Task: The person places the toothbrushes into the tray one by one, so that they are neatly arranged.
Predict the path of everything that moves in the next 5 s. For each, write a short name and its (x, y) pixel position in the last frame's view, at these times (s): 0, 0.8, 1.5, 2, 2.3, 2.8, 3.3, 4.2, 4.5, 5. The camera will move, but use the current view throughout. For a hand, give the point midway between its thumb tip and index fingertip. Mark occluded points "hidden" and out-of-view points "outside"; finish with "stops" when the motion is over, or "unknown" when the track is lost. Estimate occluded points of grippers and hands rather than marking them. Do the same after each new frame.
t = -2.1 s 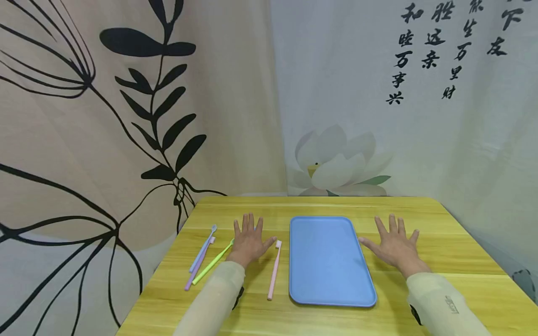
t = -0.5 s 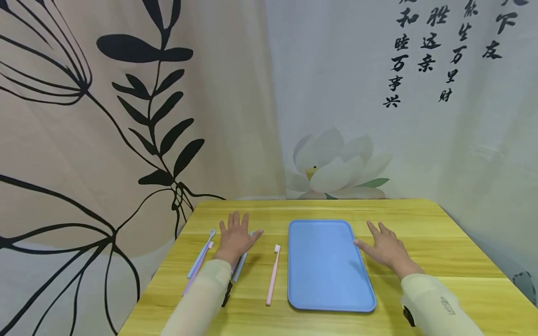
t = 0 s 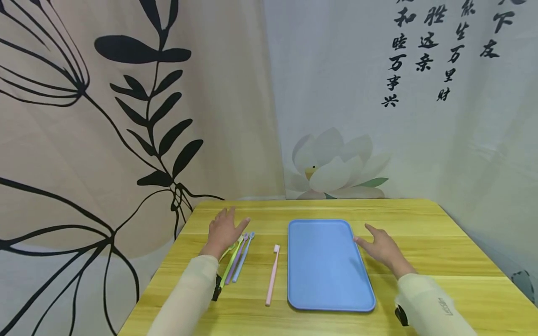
left hand: (237, 213) (214, 212) (198, 223) (192, 233) (192, 239) (192, 247) (193, 251) (194, 254) stops
right hand: (355, 231) (358, 244) (358, 250) (357, 253) (357, 255) stops

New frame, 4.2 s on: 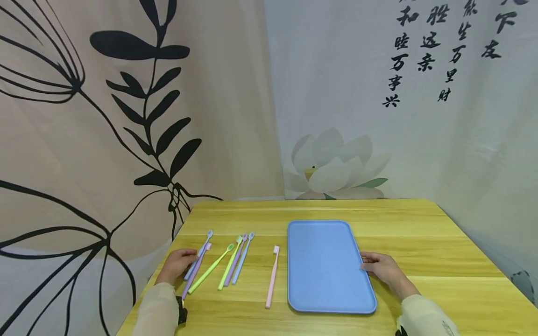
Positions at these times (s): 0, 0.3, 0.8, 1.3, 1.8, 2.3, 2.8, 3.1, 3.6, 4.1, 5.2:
light blue toothbrush: (198, 256) (198, 255) (199, 255) (194, 249) (204, 229) (229, 215) (260, 215) (280, 217) (308, 230) (328, 248) (346, 262)
left hand: (192, 255) (193, 255) (194, 256) (188, 251) (198, 229) (224, 215) (255, 214) (275, 218) (304, 231) (323, 247) (342, 262)

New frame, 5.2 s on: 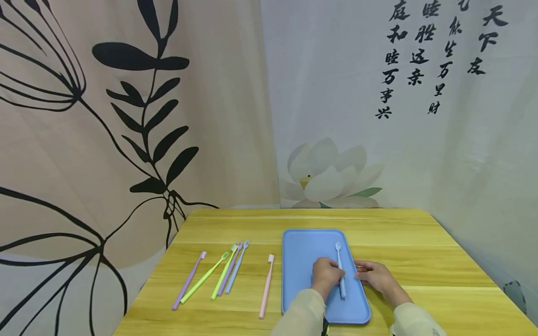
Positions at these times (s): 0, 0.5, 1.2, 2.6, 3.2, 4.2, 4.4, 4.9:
left hand: (337, 270) (338, 269) (335, 264) (222, 226) (188, 250) (189, 271) stops

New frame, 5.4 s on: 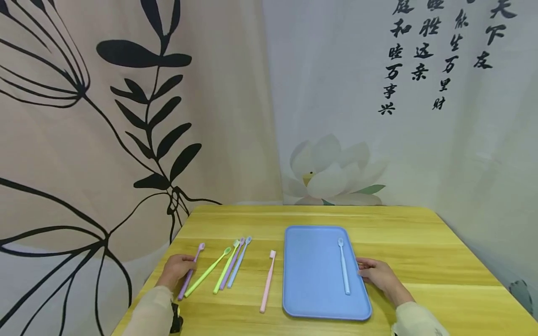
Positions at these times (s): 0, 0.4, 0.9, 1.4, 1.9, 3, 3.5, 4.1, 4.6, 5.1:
purple toothbrush: (192, 271) (191, 250) (218, 235) (246, 228) (267, 230) (304, 242) (317, 249) (329, 256) (332, 260) (333, 265)
left hand: (190, 262) (189, 243) (213, 228) (241, 222) (262, 222) (299, 234) (313, 242) (324, 248) (328, 252) (328, 257)

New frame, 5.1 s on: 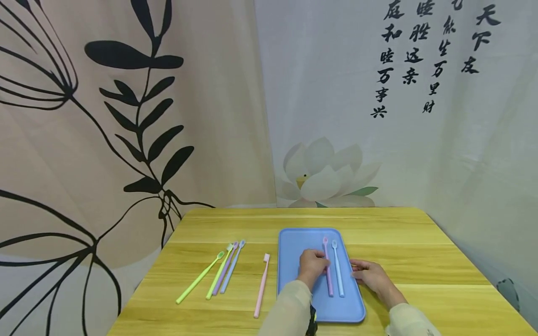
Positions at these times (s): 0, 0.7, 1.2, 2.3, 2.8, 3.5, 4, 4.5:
left hand: (322, 259) (322, 260) (317, 253) (279, 227) (260, 223) (234, 223) (215, 233) (205, 247)

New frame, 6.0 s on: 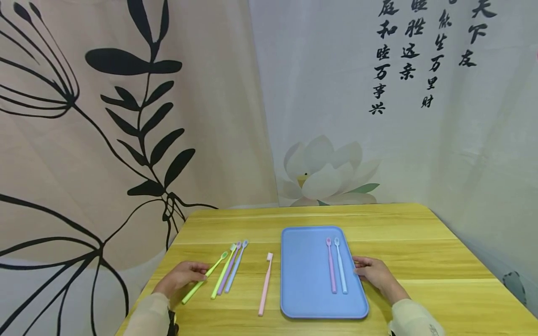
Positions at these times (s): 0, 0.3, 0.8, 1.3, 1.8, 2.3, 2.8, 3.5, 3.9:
lime green toothbrush: (205, 277) (205, 277) (206, 277) (203, 270) (204, 255) (221, 242) (234, 236) (255, 233) (268, 236)
left hand: (204, 273) (204, 273) (204, 274) (200, 264) (204, 251) (217, 239) (231, 232) (253, 228) (266, 230)

